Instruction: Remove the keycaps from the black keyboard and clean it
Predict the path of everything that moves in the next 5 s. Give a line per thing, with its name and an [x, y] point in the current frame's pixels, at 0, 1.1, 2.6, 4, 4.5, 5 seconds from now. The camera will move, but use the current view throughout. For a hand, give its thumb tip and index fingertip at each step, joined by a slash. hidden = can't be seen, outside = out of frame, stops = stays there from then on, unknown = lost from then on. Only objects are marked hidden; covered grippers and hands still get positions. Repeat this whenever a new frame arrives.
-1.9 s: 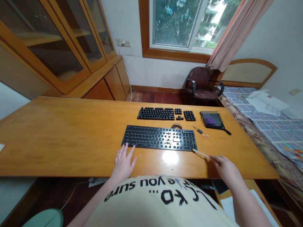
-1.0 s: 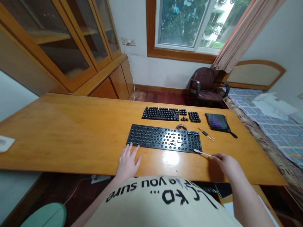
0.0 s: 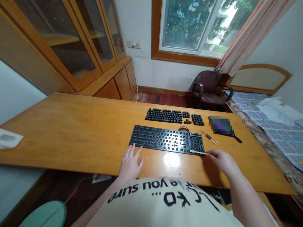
thin white cleaning brush: [200, 153] [145, 144] [188, 128] [217, 136] [217, 135] [220, 140]
right hand: [207, 154]/[205, 154] [156, 145]/[150, 143] [193, 134]/[190, 130] [210, 138]/[210, 135] [210, 138]/[211, 135] [218, 126]/[219, 123]

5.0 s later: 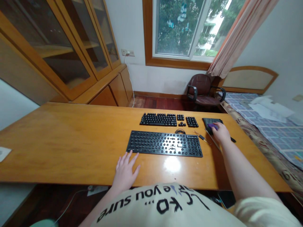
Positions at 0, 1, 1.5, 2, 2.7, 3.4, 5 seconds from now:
purple cleaning cloth: [213, 126] [184, 147] [185, 149] [190, 153] [184, 151] [180, 150] [162, 157]
black keyboard base: [165, 144] [165, 144] [165, 144] [165, 144] [170, 143] [175, 143] [174, 143]
right hand: [212, 127]/[213, 124] [187, 140]/[185, 140] [186, 145]/[186, 144] [190, 147]/[189, 154] [185, 151]/[184, 148] [182, 150]/[182, 146] [176, 151]/[175, 151]

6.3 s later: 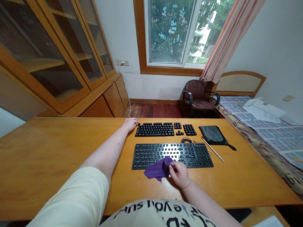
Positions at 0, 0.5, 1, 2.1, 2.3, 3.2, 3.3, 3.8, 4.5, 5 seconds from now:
small black keycap: [139, 124] [135, 124] [151, 156] [157, 164] stops
left hand: [136, 124]/[140, 123] [136, 126]/[137, 125] [151, 157]/[151, 154] [155, 166]/[155, 165] [156, 166]/[156, 166] [157, 167]/[157, 163] [157, 167]/[156, 163] [154, 164]/[155, 158] [155, 165]/[156, 161] [155, 165]/[157, 162]
right hand: [170, 166]/[169, 168] [170, 166]/[169, 168] [171, 163]/[169, 163] [159, 167]/[158, 163] [159, 167]/[158, 165] [159, 164]/[158, 162] [159, 163]/[158, 161] [159, 164]/[157, 160] stops

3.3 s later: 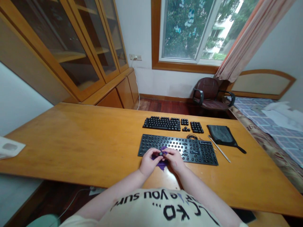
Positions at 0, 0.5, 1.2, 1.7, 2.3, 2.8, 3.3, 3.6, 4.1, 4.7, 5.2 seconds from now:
small black keycap: [161, 154] [161, 152] [162, 153] [162, 154] [160, 154] [162, 155] [161, 155] [161, 153] [160, 153] [152, 142] [142, 130]
left hand: [161, 156]/[160, 153] [158, 153]/[159, 149] [159, 154]/[160, 151] [159, 154]/[161, 152] [159, 156]/[160, 153] [162, 159]/[162, 154] [161, 157]/[160, 154] [160, 155]/[159, 152] [160, 155]/[161, 150] [152, 144]/[151, 139] [141, 132]/[143, 129]

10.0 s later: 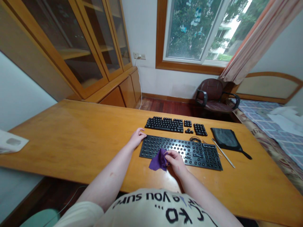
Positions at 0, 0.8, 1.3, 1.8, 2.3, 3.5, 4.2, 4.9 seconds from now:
purple cleaning cloth: [159, 160] [159, 160] [159, 160] [159, 160] [159, 160] [159, 159] [162, 158] [166, 157]
small black keycap: hidden hidden hidden hidden [150, 118] [153, 116] [161, 142] [167, 147]
left hand: [146, 135]/[145, 131] [146, 134]/[143, 133] [147, 134]/[146, 132] [145, 133]/[147, 132] [144, 121]/[146, 120] [155, 113]/[154, 112] [162, 141]/[162, 142] [166, 149]/[167, 145]
right hand: [165, 156]/[166, 156] [164, 157]/[165, 156] [164, 157]/[165, 157] [164, 156]/[165, 156] [164, 157]/[165, 156] [165, 155]/[165, 155] [172, 151]/[170, 149] [171, 149]/[171, 145]

